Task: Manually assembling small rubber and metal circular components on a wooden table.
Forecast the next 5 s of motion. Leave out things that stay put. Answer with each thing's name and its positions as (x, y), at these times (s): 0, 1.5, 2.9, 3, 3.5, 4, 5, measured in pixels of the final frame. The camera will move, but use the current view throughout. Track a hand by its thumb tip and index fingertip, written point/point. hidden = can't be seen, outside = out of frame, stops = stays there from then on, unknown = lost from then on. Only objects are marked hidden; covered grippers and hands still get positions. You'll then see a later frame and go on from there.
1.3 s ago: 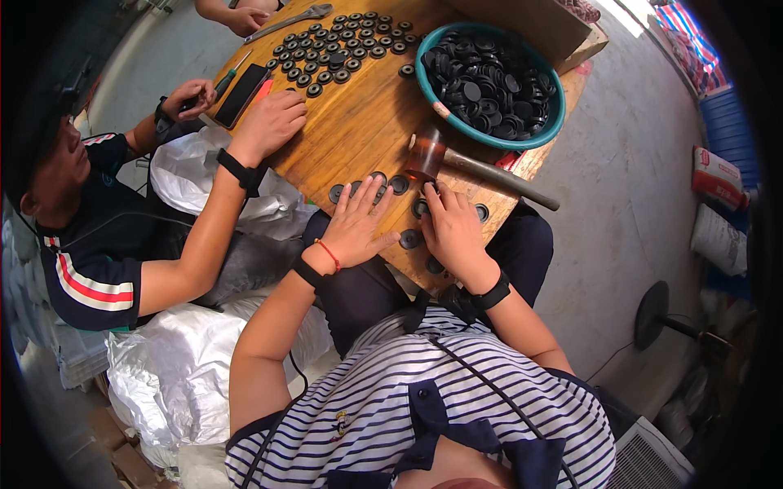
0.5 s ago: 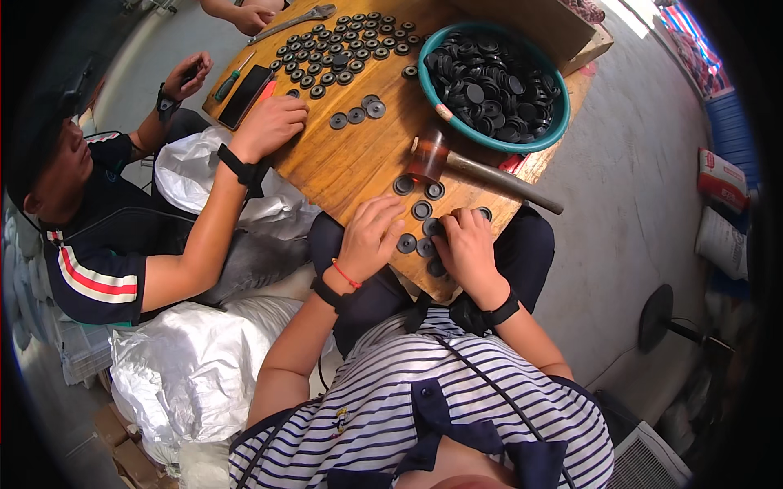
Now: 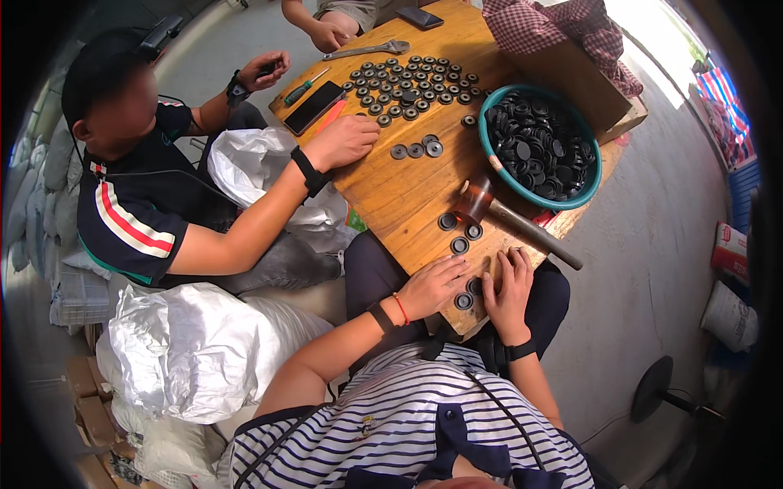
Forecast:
group of three black discs: (458, 286) (424, 161) stops
left hand: (458, 291)/(468, 276) (472, 273)/(473, 243) (481, 282)/(486, 256) (477, 279)/(480, 256) (475, 267)/(478, 248) (473, 271)/(482, 255) (474, 269)/(479, 259)
right hand: (488, 278)/(501, 256) (466, 290)/(485, 252) (493, 253)/(499, 239) (493, 254)/(497, 240) (485, 264)/(489, 245) (495, 275)/(498, 255) (541, 155)/(564, 124)

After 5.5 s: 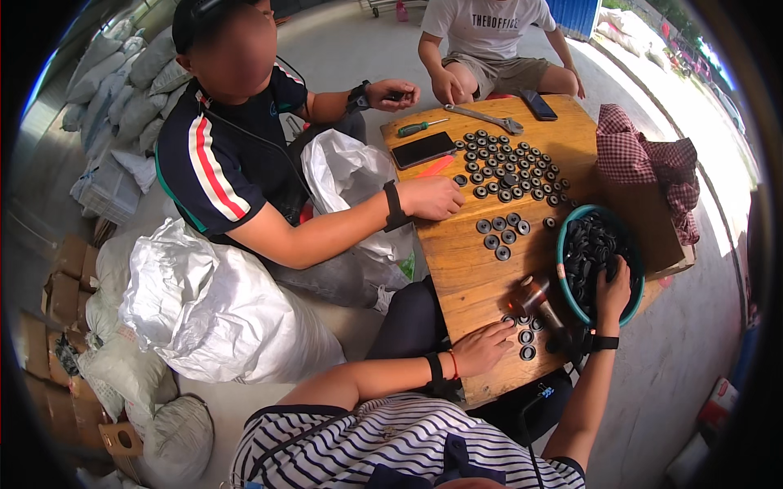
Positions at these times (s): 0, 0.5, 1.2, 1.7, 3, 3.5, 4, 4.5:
handful of black discs: (611, 267) (628, 284) (513, 357) (490, 371) (516, 360) (512, 357) (504, 355) (493, 344)
left hand: (501, 354)/(507, 347) (496, 354)/(500, 346) (497, 343)/(509, 335) (488, 358)/(499, 340) (483, 354)/(495, 335) (491, 348)/(497, 334) (475, 346)/(482, 329) (472, 309)/(471, 302)
right hand: (605, 270)/(618, 255) (622, 277)/(635, 266) (507, 359)/(510, 345) (483, 361)/(498, 342) (501, 362)/(514, 353) (507, 357)/(517, 350) (506, 363)/(522, 349) (493, 375)/(502, 361)

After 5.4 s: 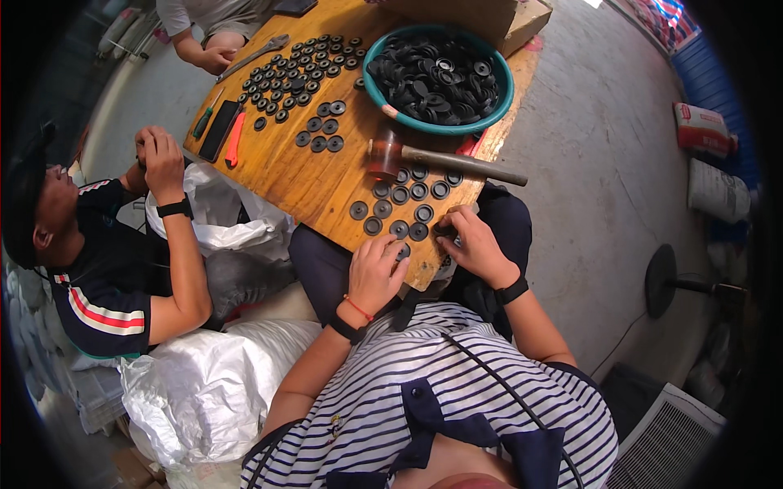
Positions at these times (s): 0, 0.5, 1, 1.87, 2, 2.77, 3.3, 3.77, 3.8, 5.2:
red utility knife: (467, 145) (467, 145) (467, 145) (514, 123) (529, 131) (437, 259) (442, 280) (453, 294) (451, 294) (444, 290)
black rubber disc: hidden hidden (396, 249) (371, 238) (363, 238) (389, 250) (401, 283) (409, 298) stops
left hand: (402, 261)/(401, 245) (418, 251)/(418, 237) (403, 246)/(398, 230) (372, 240)/(370, 228) (365, 239)/(364, 227) (387, 244)/(389, 261) (403, 280)/(402, 294) (413, 294)/(406, 309) (412, 294)/(404, 310) (413, 298)/(402, 315)
right hand: (444, 240)/(448, 222) (455, 231)/(454, 219) (419, 226)/(427, 208) (499, 132)/(511, 132) (521, 133)/(523, 131) (437, 275)/(430, 244) (430, 286)/(428, 259) (445, 303)/(437, 276) (444, 306)/(436, 278) (435, 299)/(433, 278)

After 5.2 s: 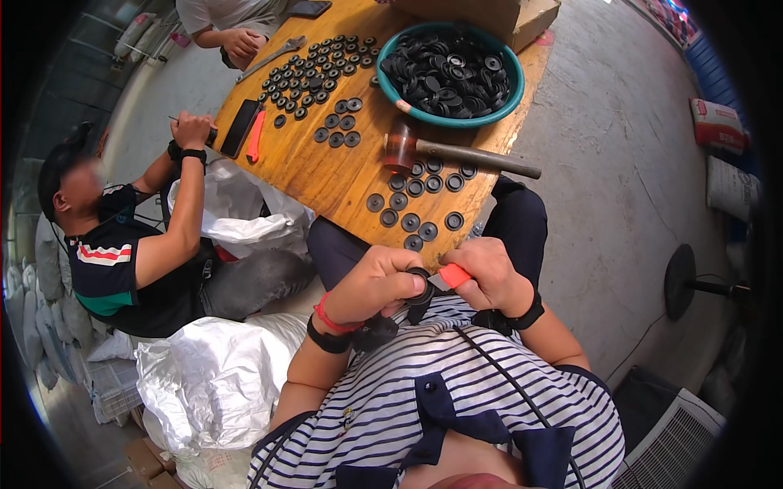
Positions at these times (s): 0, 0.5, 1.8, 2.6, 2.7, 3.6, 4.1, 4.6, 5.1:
red utility knife: (455, 275) (465, 257) (470, 208) (477, 215) (478, 214) (482, 213) (483, 213) (481, 211) (477, 216)
handful of black discs: (400, 218) (400, 218) (400, 218) (400, 218) (400, 218) (388, 205) (352, 175) (317, 138) (317, 138)
black rubber disc: (417, 286) (418, 278) (380, 221) (397, 217) (413, 212) (454, 194) stops
left hand: (423, 281)/(412, 298) (425, 280)/(415, 296) (387, 235)/(388, 222) (394, 234)/(392, 226) (406, 228)/(405, 219) (404, 228)/(402, 219) (373, 190)/(368, 180) (385, 204)/(357, 174) (374, 103)/(366, 97)
right hand: (446, 285)/(444, 264) (453, 275)/(448, 246) (468, 197)/(455, 202) (478, 199)/(460, 199) (481, 198)/(463, 199) (489, 195)/(468, 199) (488, 196)/(469, 199) (487, 194)/(466, 200) (484, 197)/(462, 204)

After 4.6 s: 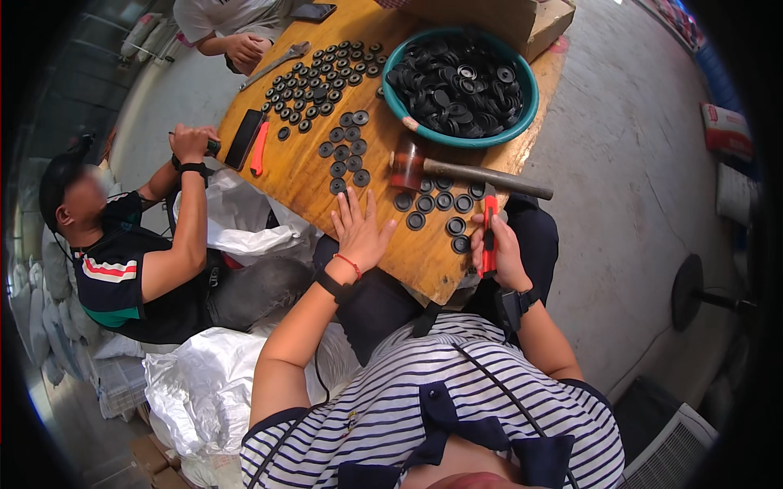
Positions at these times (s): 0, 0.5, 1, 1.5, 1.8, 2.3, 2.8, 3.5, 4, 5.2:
red utility knife: (489, 233) (485, 238) (482, 238) (483, 238) (483, 239) (486, 234) (473, 241) (440, 234) (443, 239) (474, 233)
handful of black discs: hidden hidden hidden (427, 77) (426, 85) (376, 179) (414, 234) (400, 246) (403, 241) (404, 254)
left hand: (392, 223)/(363, 191) (379, 120)/(371, 112) (450, 107)/(440, 67) (445, 99)/(443, 75) (434, 87)/(432, 77) (387, 168)/(377, 159) (420, 239)/(415, 228) (408, 263)/(391, 239) (407, 256)/(395, 235) (409, 277)/(406, 266)
right hand: (496, 216)/(474, 221) (493, 220)/(470, 225) (488, 221)/(467, 227) (490, 220)/(468, 225) (491, 220)/(468, 226) (492, 216)/(469, 220) (473, 218)/(458, 233) (425, 250)/(438, 232) (432, 256)/(450, 244) (459, 239)/(460, 234)

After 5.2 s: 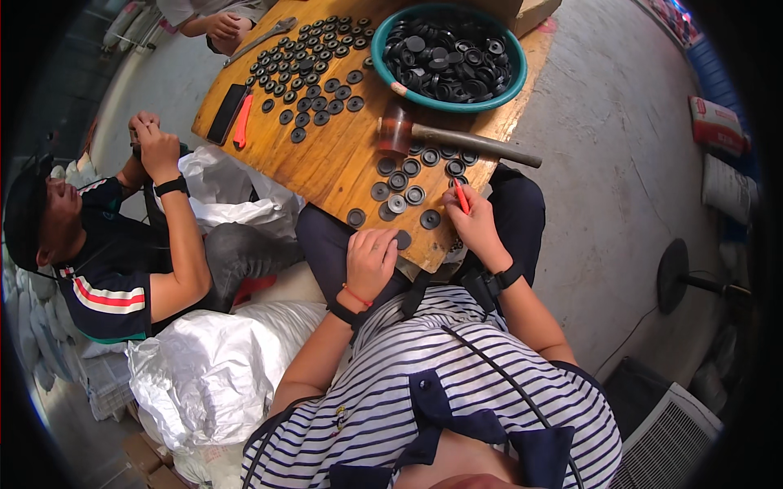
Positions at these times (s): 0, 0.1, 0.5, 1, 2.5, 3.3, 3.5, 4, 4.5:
handful of black discs: (391, 220) (394, 219) (395, 217) (393, 199) (391, 217) (373, 192) (361, 180) (319, 135) (318, 128)
left hand: (397, 245)/(394, 233) (407, 246)/(404, 230) (420, 250)/(416, 234) (406, 185)/(398, 168) (403, 244)/(402, 223) (390, 211)/(379, 181) (378, 200)/(366, 171) (345, 145)/(326, 123) (349, 196)/(346, 185)

